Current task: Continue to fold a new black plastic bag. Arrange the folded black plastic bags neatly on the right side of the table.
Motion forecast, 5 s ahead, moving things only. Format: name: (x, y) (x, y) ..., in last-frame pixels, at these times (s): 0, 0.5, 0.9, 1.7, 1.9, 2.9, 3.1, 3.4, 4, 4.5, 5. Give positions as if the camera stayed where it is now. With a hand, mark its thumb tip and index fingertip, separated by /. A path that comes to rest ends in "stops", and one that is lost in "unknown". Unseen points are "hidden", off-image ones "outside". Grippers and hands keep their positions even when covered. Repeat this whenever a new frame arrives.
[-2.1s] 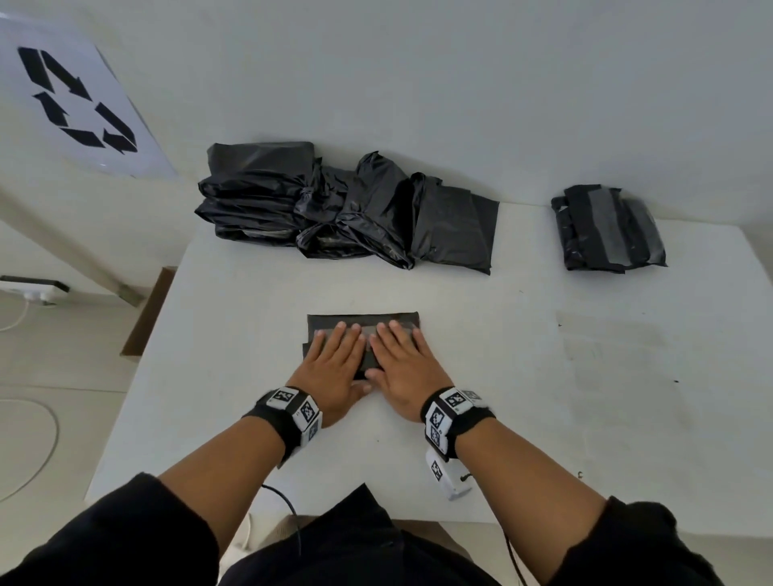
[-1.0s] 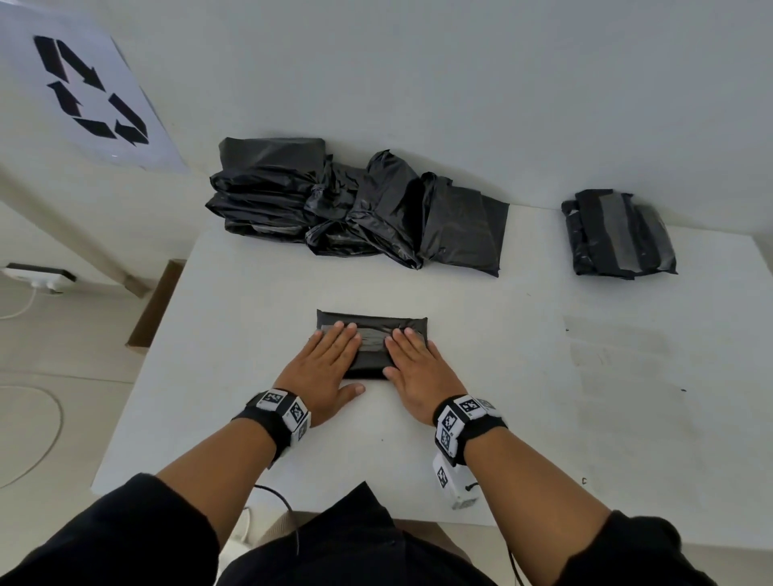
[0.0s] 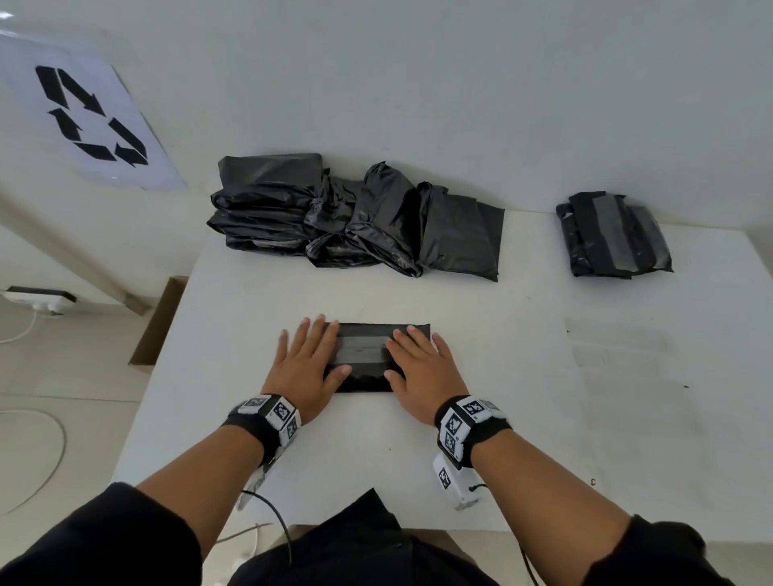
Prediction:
folded black plastic bag with tape: (372, 356) (372, 356) (374, 371) (484, 330) (568, 319) (721, 325) (724, 304) (726, 282) (696, 254) (693, 260) (693, 260)
left hand: (347, 364)/(334, 322) (350, 373)/(352, 337) (340, 362)/(334, 329) (414, 331)/(410, 314) (479, 324)/(480, 312) (619, 333)/(611, 303) (611, 341)/(600, 303) (617, 341)/(598, 304) (615, 341)/(600, 304) (535, 311)/(532, 310) (440, 236)/(421, 219)
right hand: (388, 369)/(387, 341) (392, 386)/(396, 358) (398, 367)/(404, 352) (519, 335)/(515, 331) (601, 331)/(596, 327) (665, 341)/(681, 335) (672, 330)/(690, 320) (677, 303)/(697, 293) (658, 285)/(673, 269) (587, 304)/(577, 307) (509, 321)/(514, 298)

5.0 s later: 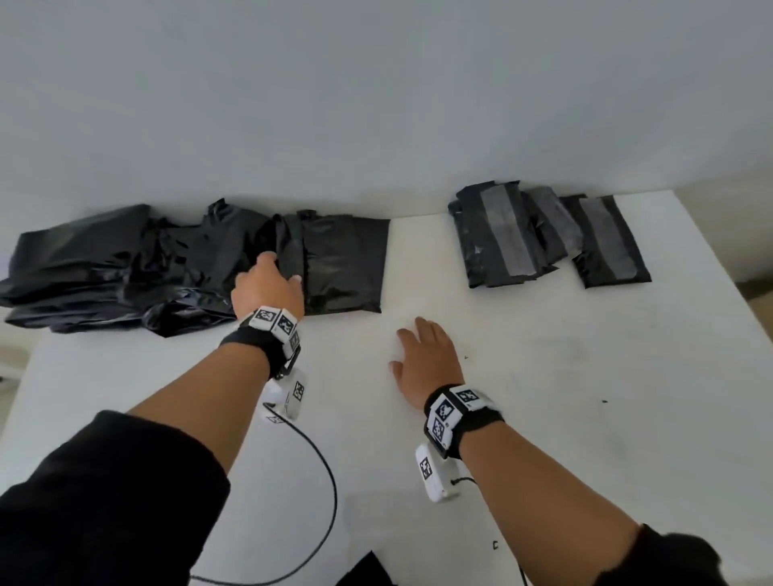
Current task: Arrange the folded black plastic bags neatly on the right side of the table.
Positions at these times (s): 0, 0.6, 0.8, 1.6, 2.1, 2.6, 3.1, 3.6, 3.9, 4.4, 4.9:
black plastic bag: (331, 263) (317, 352) (306, 385) (289, 396) (309, 430) (283, 414) (284, 396) (286, 398) (273, 411) (274, 419) (274, 425)
left hand: (295, 275)/(271, 258) (264, 371)/(264, 358) (256, 414)/(254, 406) (202, 471)/(198, 467) (227, 443)/(250, 430) (149, 410)/(159, 404) (209, 432)/(198, 407) (213, 471)/(210, 432) (171, 478)/(179, 479) (185, 420)/(178, 435) (225, 419)/(224, 391)
right hand: (394, 357)/(403, 327) (373, 386)/(371, 355) (312, 442)/(319, 420) (325, 447)/(316, 413) (288, 447)/(267, 412) (291, 420)/(300, 380) (268, 467)/(285, 421) (283, 462)/(292, 414) (266, 461)/(285, 424) (272, 469)/(287, 422) (273, 426)/(289, 383)

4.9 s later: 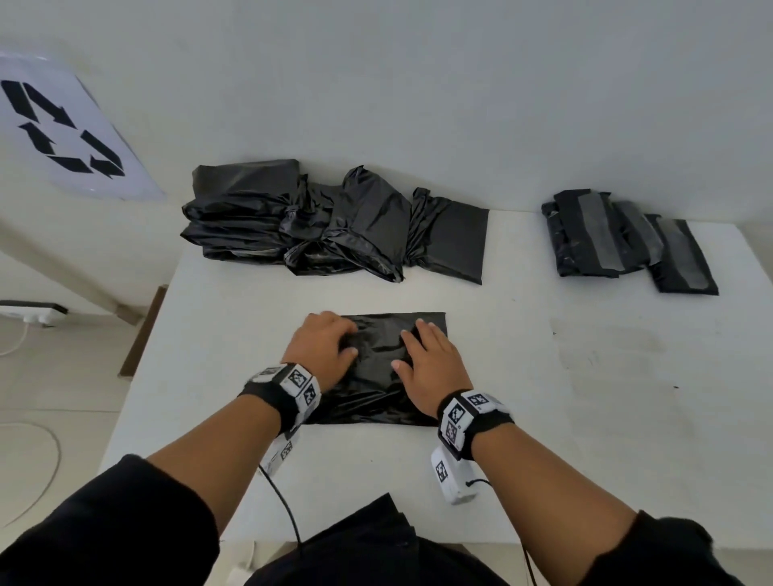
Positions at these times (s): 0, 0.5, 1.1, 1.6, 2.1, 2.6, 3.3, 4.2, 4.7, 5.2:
black plastic bag: (376, 367) (374, 366) (376, 371) (363, 376) (365, 390) (365, 397) (357, 392) (376, 368) stops
left hand: (355, 346)/(353, 324) (334, 360)/(335, 322) (337, 386)/(332, 387) (358, 405)/(353, 352) (372, 390)/(355, 339) (380, 384)/(371, 332) (392, 420)/(385, 341) (338, 398)/(345, 383) (330, 457)/(347, 395) (321, 424)/(323, 422)
right hand: (396, 358)/(405, 328) (396, 351)/(402, 337) (381, 372)/(393, 338) (421, 380)/(427, 351) (438, 390)/(446, 364) (460, 378)/(452, 365) (434, 408)/(435, 391) (411, 405)/(405, 392) (416, 419)/(413, 381) (424, 449)/(422, 417)

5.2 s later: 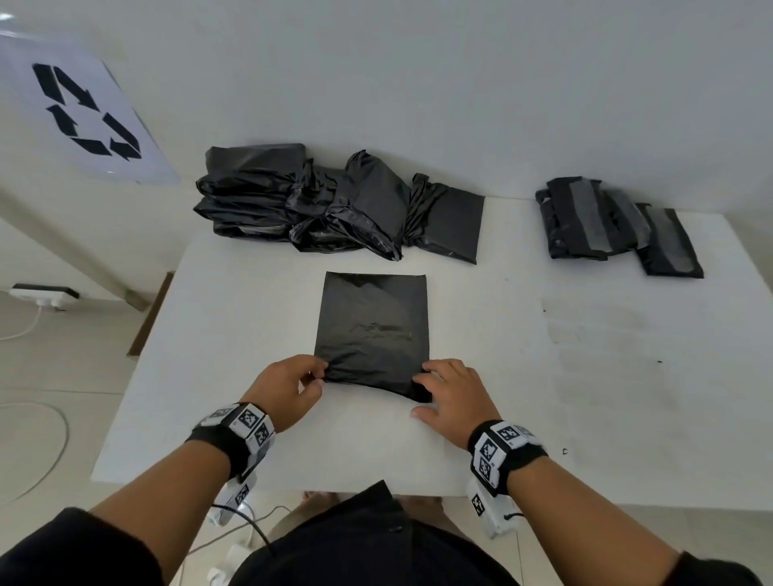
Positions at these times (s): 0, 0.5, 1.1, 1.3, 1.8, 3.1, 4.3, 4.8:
left hand: (321, 383)/(323, 381) (320, 382)/(323, 376) (320, 376)/(314, 368) (329, 393)/(330, 383) (331, 393)/(326, 377) (327, 342)/(320, 345) (336, 318)/(321, 316) (361, 362)/(351, 320)
right hand: (417, 411)/(416, 383) (421, 385)/(416, 386) (424, 387)/(425, 381) (416, 395)/(415, 390) (421, 389)/(415, 389) (436, 338)/(438, 348) (430, 329)/(438, 330) (388, 361)/(403, 326)

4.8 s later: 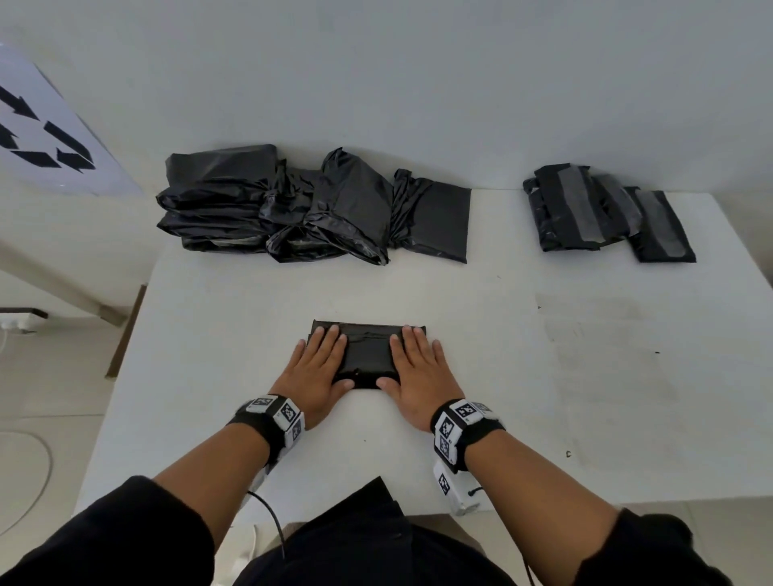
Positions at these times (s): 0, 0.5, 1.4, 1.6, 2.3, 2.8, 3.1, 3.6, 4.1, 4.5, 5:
strip of clear tape: hidden hidden hidden hidden (530, 412) (532, 375) (470, 352) (371, 342) (368, 339) stops
left hand: (354, 380)/(340, 334) (362, 373)/(348, 331) (451, 384)/(468, 361) (454, 383)/(470, 361) (468, 395)/(479, 367) (475, 386)/(475, 383) (410, 358)/(405, 352) (314, 323)/(311, 328) (315, 330)/(308, 338) (318, 333)/(309, 339) (366, 356)/(366, 330)
right hand: (383, 377)/(395, 335) (408, 368)/(423, 340) (554, 416)/(569, 413) (568, 413)/(570, 415) (549, 392)/(549, 401) (581, 334)/(577, 342) (526, 332)/(523, 339) (432, 332)/(432, 339) (426, 335)/(429, 338) (424, 337)/(432, 345) (376, 343)/(378, 326)

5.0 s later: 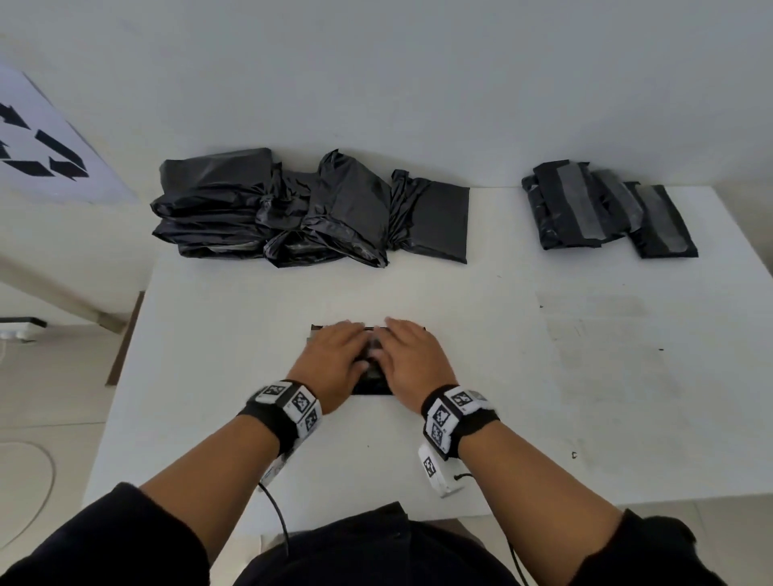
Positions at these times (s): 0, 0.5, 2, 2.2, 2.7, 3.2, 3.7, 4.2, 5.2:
black plastic bag: (368, 360) (368, 360) (368, 360) (368, 360) (368, 360) (368, 360) (368, 360) (370, 361) (448, 341)
strip of clear tape: (368, 340) (367, 350) (367, 350) (367, 350) (367, 350) (367, 350) (367, 350) (376, 345) (460, 324)
left hand: (367, 361)/(367, 335) (363, 384)/(358, 341) (360, 377)/(354, 338) (328, 380)/(317, 340) (327, 372)/(301, 335) (334, 373)/(316, 331) (347, 388)/(347, 345) (318, 364)/(307, 336) (395, 323)/(386, 316)
right hand: (377, 348)/(379, 330) (390, 373)/(400, 339) (387, 380)/(404, 344) (388, 381)/(405, 345) (391, 380)/(403, 344) (393, 374)/(408, 339) (400, 389)/(405, 349) (364, 384)/(397, 355) (482, 339)/(468, 330)

